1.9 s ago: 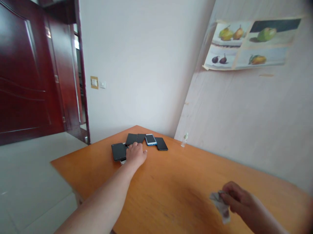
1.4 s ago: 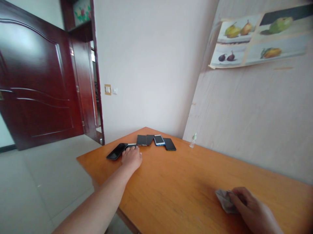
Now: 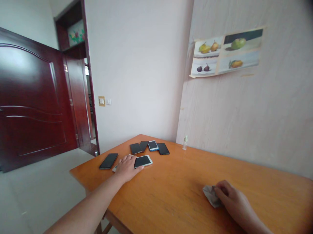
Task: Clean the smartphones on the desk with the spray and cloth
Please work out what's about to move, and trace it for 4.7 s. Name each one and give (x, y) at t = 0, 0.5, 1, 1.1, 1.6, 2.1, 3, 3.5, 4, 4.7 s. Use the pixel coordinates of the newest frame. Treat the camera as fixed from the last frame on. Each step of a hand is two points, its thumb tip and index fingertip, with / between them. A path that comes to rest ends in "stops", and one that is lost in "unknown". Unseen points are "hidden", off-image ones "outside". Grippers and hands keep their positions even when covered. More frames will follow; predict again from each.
grey cleaning cloth: (212, 196) (211, 195) (211, 194) (211, 194) (211, 194) (211, 194) (211, 194) (221, 190) (242, 196) (264, 200)
black smartphone with silver back: (135, 149) (135, 149) (135, 149) (135, 149) (135, 149) (135, 149) hidden hidden (196, 162) (219, 181)
transparent phone case: hidden hidden hidden hidden hidden hidden hidden hidden (195, 162) (219, 182)
left hand: (142, 166)/(137, 160) (147, 166)/(142, 159) (145, 154)/(141, 152) (146, 154)/(141, 152) (165, 156)/(161, 154) (152, 150)/(150, 147) (137, 146)/(137, 142) unknown
right hand: (216, 188)/(217, 194) (214, 187)/(215, 192) (214, 188)/(215, 193) (215, 187)/(215, 193) (214, 186)/(214, 193) (214, 186)/(215, 194) (214, 186)/(214, 193) (224, 182)/(226, 190) (243, 178)/(241, 180) (220, 178)/(217, 182)

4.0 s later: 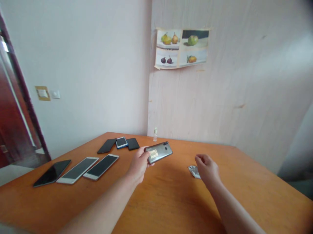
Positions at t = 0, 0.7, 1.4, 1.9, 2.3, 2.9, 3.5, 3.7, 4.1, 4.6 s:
grey cleaning cloth: (194, 172) (206, 171) stops
black smartphone with silver back: (159, 152) (179, 165) (172, 174) (171, 174) (171, 174) (171, 170) (175, 167) (174, 167) stops
transparent phone case: (159, 152) (178, 165) (171, 174) (170, 175) (170, 174) (170, 170) (173, 167) (172, 167) stops
left hand: (151, 153)/(151, 149) (172, 177)/(179, 169) (166, 166)/(167, 170) (166, 166)/(165, 171) (165, 166)/(165, 171) (166, 150)/(167, 154) (168, 149)/(171, 153) (167, 150)/(170, 155) (167, 150)/(170, 155) (167, 150)/(168, 157)
right hand: (196, 157)/(196, 159) (180, 161)/(178, 165) (178, 167)/(173, 165) (188, 160)/(189, 161) (180, 162)/(178, 165) (179, 160)/(175, 162) (185, 156)/(178, 159) (184, 157)/(178, 160) (184, 157)/(181, 163) (184, 157)/(181, 164)

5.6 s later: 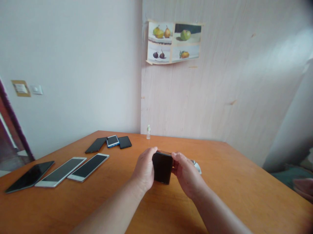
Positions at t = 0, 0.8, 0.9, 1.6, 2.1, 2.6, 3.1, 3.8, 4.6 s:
black smartphone with silver back: (162, 168) (162, 167) (162, 167) (161, 165) (162, 166) (162, 165) (171, 156) (179, 155) (174, 155)
transparent phone case: (162, 168) (159, 168) (158, 168) (150, 166) (152, 155) (152, 153) (155, 160) (163, 167) (166, 176)
left hand: (157, 148)/(159, 153) (157, 146)/(158, 152) (157, 147)/(159, 151) (155, 144)/(155, 150) (154, 143)/(156, 149) (154, 144)/(158, 149) (155, 150)/(157, 152) (162, 157)/(162, 156) (174, 172)/(165, 150)
right hand: (174, 155)/(175, 163) (173, 158)/(174, 156) (172, 158)/(173, 155) (173, 161)/(170, 150) (171, 162)/(172, 155) (171, 158)/(169, 161) (185, 150)/(184, 155) (193, 149)/(193, 154) (186, 151)/(187, 156)

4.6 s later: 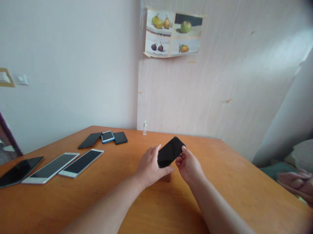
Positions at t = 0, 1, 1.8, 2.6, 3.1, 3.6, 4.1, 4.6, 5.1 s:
black smartphone with silver back: (170, 151) (148, 145) (158, 149) (166, 165) (164, 165) (163, 168) stops
transparent phone case: (166, 177) (166, 177) (134, 161) (131, 167) stops
left hand: (170, 167)/(162, 146) (149, 156)/(144, 150) (159, 160)/(153, 150) (158, 167)/(157, 166) (169, 181)/(161, 168) (146, 165)/(149, 164) (147, 154)/(147, 150) (146, 132)/(141, 132) (149, 128)/(143, 129)
right hand: (182, 147)/(182, 152) (178, 152)/(176, 156) (163, 157)/(161, 157) (169, 160)/(171, 163) (170, 161)/(170, 159) (188, 152)/(188, 151) (185, 155)/(183, 159) (183, 155)/(181, 159) (183, 155)/(181, 158)

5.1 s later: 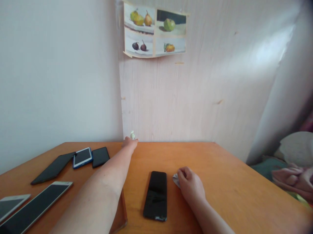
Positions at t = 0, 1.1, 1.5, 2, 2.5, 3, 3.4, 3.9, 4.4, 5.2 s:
small clear spray bottle: (133, 138) (162, 191) (173, 188) (177, 194) (178, 197) (178, 202) (178, 203) (177, 207) (177, 207) (179, 203)
left hand: (138, 140)/(132, 141) (167, 184)/(169, 190) (160, 218)/(161, 211) (130, 218)/(135, 208) (134, 202)/(135, 196) (139, 203)/(137, 196) (140, 205)/(138, 198) (141, 206)/(138, 203) (142, 208)/(138, 204) (142, 209)/(139, 204)
right hand: (181, 172)/(178, 176) (165, 182)/(159, 170) (170, 176)/(172, 161) (169, 179)/(172, 165) unknown

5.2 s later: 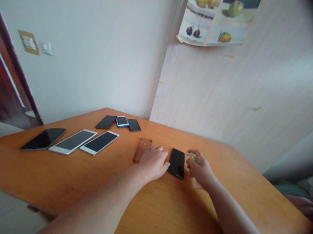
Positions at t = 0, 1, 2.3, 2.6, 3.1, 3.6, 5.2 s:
grey cleaning cloth: hidden hidden (209, 162) (209, 162) (209, 162) (209, 162) (183, 162)
small clear spray bottle: (195, 171) (193, 168) (160, 122) (153, 119) (151, 121) (153, 121) (158, 122)
left hand: (169, 164)/(166, 161) (174, 165)/(173, 161) (160, 129)/(157, 127) (154, 125)/(151, 124) (153, 126)/(150, 126) (153, 126)/(150, 125) (183, 162)/(185, 165)
right hand: (189, 160)/(188, 154) (187, 157)/(190, 148) (183, 157)/(183, 147) (191, 156)/(195, 143) (204, 156)/(213, 144) (212, 154)/(220, 146) (187, 159)/(183, 153)

